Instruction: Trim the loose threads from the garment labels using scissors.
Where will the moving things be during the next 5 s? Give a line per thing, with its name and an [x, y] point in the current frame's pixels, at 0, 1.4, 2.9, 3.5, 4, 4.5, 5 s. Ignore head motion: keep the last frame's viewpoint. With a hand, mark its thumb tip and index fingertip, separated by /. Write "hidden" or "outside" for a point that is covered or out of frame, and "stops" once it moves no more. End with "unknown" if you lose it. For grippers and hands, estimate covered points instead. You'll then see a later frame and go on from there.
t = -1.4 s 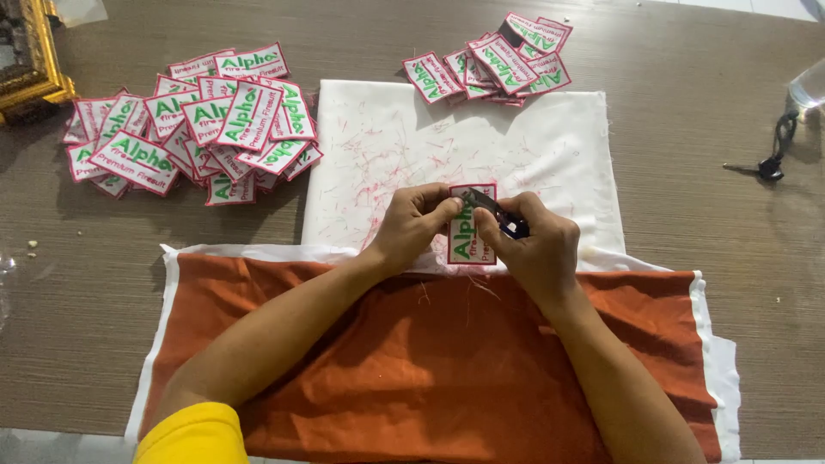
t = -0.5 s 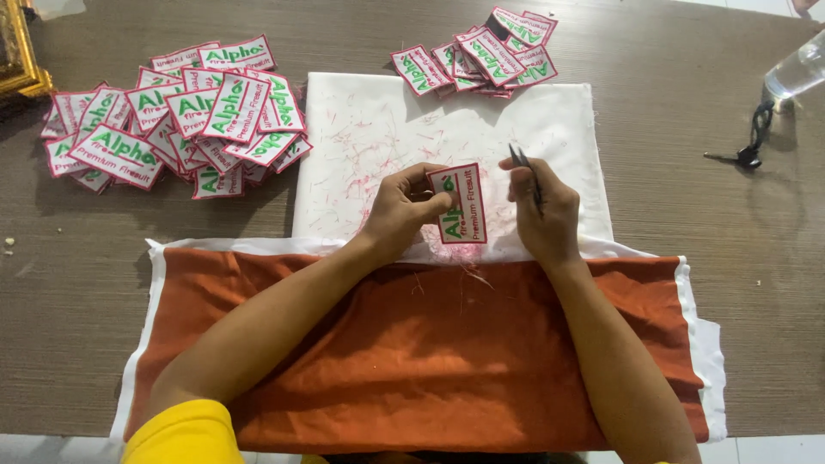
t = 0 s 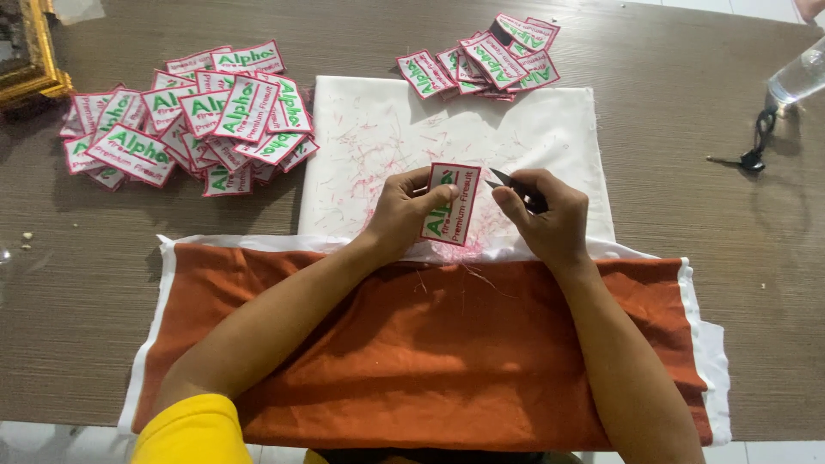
red-bordered Alpha label: [451, 204] [457, 208] [464, 205] [467, 211] [457, 199] stops
black thread snips: [518, 189] [506, 194] [517, 181] [531, 152] [520, 185] [514, 190] [502, 185]
left hand: [461, 191]/[461, 184] [466, 191]/[467, 191] [470, 190]/[472, 185] [475, 195]/[478, 182] [460, 191]/[463, 174] [458, 194]/[465, 178] [451, 168]/[460, 169]
right hand: [496, 188]/[511, 182] [485, 193]/[499, 189] [505, 176]/[513, 181] [534, 150]/[510, 166] [503, 178]/[517, 187] [499, 180]/[512, 193] [475, 184]/[478, 190]

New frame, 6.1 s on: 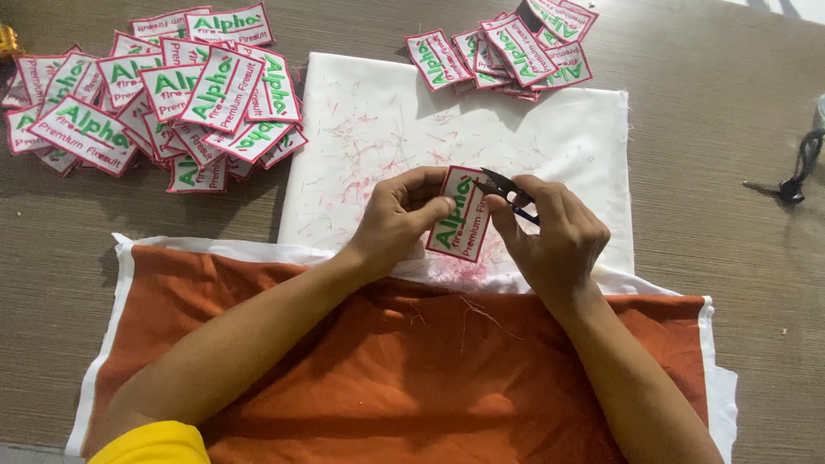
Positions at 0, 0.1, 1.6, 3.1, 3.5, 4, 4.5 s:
black thread snips: [509, 193] [510, 195] [505, 210] [509, 210] [507, 213] [529, 205] [542, 185]
left hand: [457, 200]/[466, 175] [461, 204]/[469, 175] [462, 195]/[472, 191] [460, 184]/[467, 178] [462, 189]/[471, 185] stops
right hand: [486, 197]/[516, 183] [485, 198]/[517, 184] [482, 208]/[506, 205] [489, 208]/[514, 203] [482, 203]/[504, 206] [481, 224]/[531, 191] [483, 208]/[513, 179]

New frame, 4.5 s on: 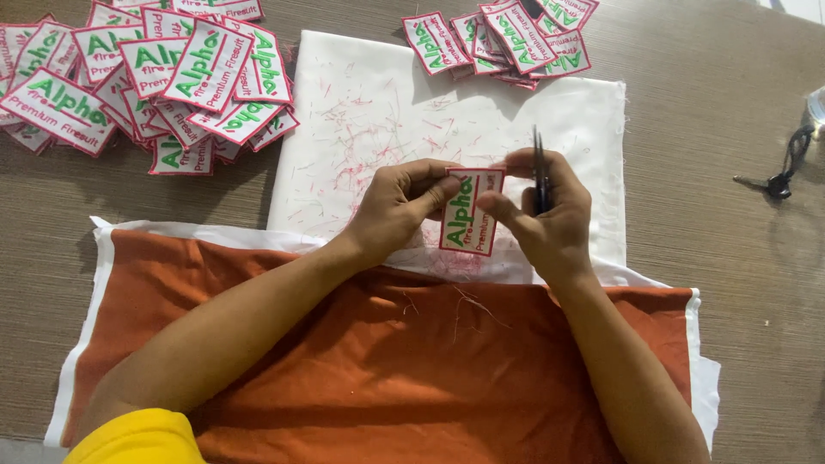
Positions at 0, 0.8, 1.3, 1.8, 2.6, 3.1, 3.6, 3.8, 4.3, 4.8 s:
red-bordered Alpha label: [472, 210] [511, 165] [495, 162] [474, 184] [471, 192] [470, 200] [480, 195] [486, 183] [512, 162] [494, 174]
black thread snips: [540, 174] [573, 152] [574, 158] [515, 197] [523, 193] [516, 194] [546, 178] [556, 178] [583, 167] [557, 176]
left hand: [460, 179]/[471, 169] [475, 208]/[483, 177] [459, 178]/[469, 166] [450, 178]/[464, 163] [446, 181]/[464, 166] [449, 189]/[472, 171] [452, 189]/[471, 169] [445, 153]/[456, 149] [440, 153]/[448, 171] [454, 167]/[456, 151]
right hand: [480, 197]/[511, 167] [548, 144]/[538, 159] [563, 151]/[564, 145] [487, 189]/[513, 181] [496, 187]/[523, 188] [491, 185]/[515, 192] [499, 185]/[518, 177] [508, 168]/[507, 186] [551, 156]/[543, 176] [515, 163]/[520, 191]

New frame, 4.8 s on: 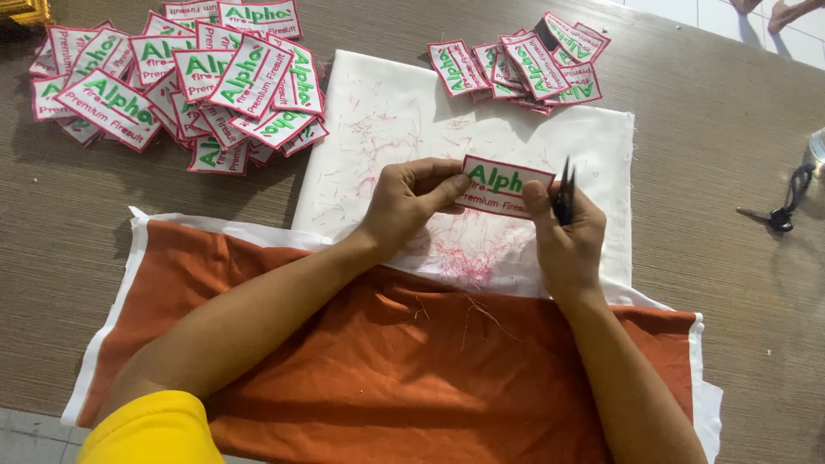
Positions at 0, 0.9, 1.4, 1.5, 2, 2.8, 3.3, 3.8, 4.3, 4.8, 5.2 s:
red-bordered Alpha label: [505, 188] [484, 216] [485, 212] [492, 214] [483, 210] [491, 193] [495, 197] [495, 198] [494, 197] [490, 197] [499, 200]
black thread snips: [565, 193] [511, 212] [515, 214] [522, 208] [527, 204] [543, 208] [537, 206] [548, 206] [546, 197] stops
left hand: [468, 180]/[470, 166] [475, 204]/[483, 190] [454, 163]/[461, 167] [427, 133]/[455, 178] [480, 192]/[482, 174] [469, 182]/[464, 149] [455, 191]/[461, 193] [477, 197]/[472, 161] [456, 188]/[440, 195] [456, 176]/[463, 174] [457, 162]/[461, 171]
right hand: [526, 180]/[529, 206] [487, 207]/[509, 207] [489, 205]/[501, 211] [499, 203]/[508, 211] [504, 199]/[531, 202] [511, 198]/[518, 221] [514, 196]/[526, 216] [522, 193]/[525, 211] stops

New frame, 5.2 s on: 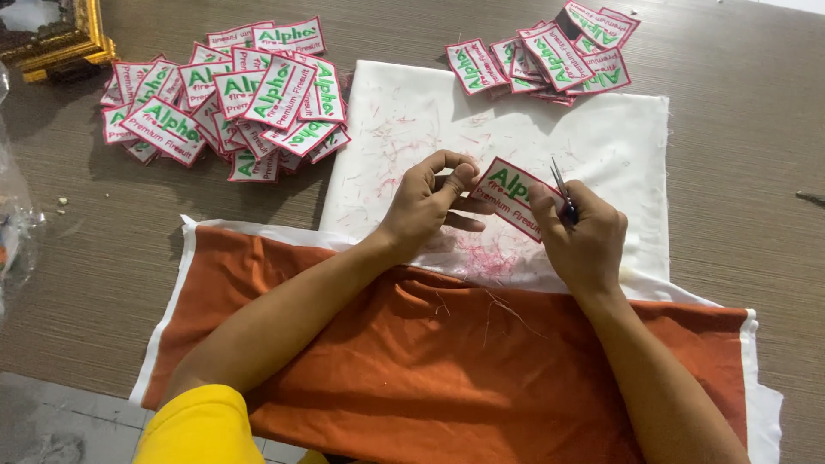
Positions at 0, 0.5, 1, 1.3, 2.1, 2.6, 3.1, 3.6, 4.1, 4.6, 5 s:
red-bordered Alpha label: [518, 198] [530, 195] [531, 197] [530, 196] [521, 180] [518, 176] [513, 179] [513, 179] [512, 183] [519, 193] [520, 190]
black thread snips: [563, 195] [520, 202] [567, 184] [577, 184] [555, 191] [532, 189] [536, 193] [545, 195] [533, 203] [538, 199] [551, 196]
left hand: [472, 162]/[477, 171] [478, 168]/[485, 179] [481, 173]/[486, 182] [426, 128]/[454, 151] [480, 190]/[488, 166] [483, 194]/[488, 156] [493, 194]/[495, 164] [488, 188]/[491, 159] [496, 190]/[495, 150] [501, 196]/[504, 165] [502, 193]/[503, 158]
right hand: [539, 185]/[550, 214] [501, 202]/[535, 199] [515, 187]/[564, 162] [547, 176]/[553, 197] [533, 192]/[562, 186] [517, 197]/[542, 193] [519, 193]/[542, 193] [527, 189]/[539, 203] [510, 193]/[532, 206] [515, 195]/[540, 204] [536, 189]/[547, 198]

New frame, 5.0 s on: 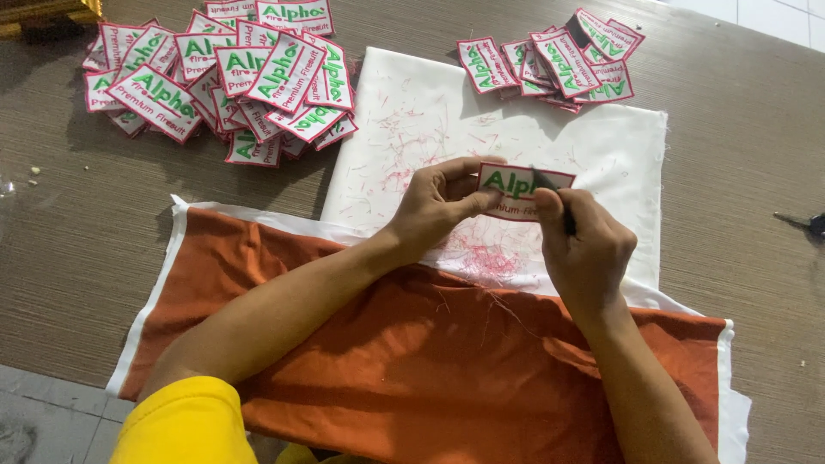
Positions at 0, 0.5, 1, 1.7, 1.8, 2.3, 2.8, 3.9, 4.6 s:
red-bordered Alpha label: [525, 193] [526, 179] [529, 191] [526, 183] [529, 180] [528, 177] [531, 184] [534, 183] [540, 184]
black thread snips: [556, 201] [542, 198] [556, 204] [541, 206] [548, 203] [541, 203] [540, 202] [543, 209] [591, 181]
left hand: [507, 195]/[510, 160] [504, 194]/[504, 160] [504, 197]/[506, 163] [501, 196]/[498, 149] [499, 192]/[493, 145] [500, 191]/[486, 142] [506, 198]/[493, 148] [498, 193]/[494, 156] [476, 154]/[507, 161]
right hand: [542, 193]/[550, 203] [521, 195]/[553, 194] [529, 202]/[551, 199] [517, 196]/[537, 203] [525, 197]/[547, 202] [517, 198]/[548, 202] [515, 197]/[548, 202] [519, 198]/[541, 211] [546, 173]/[548, 200]

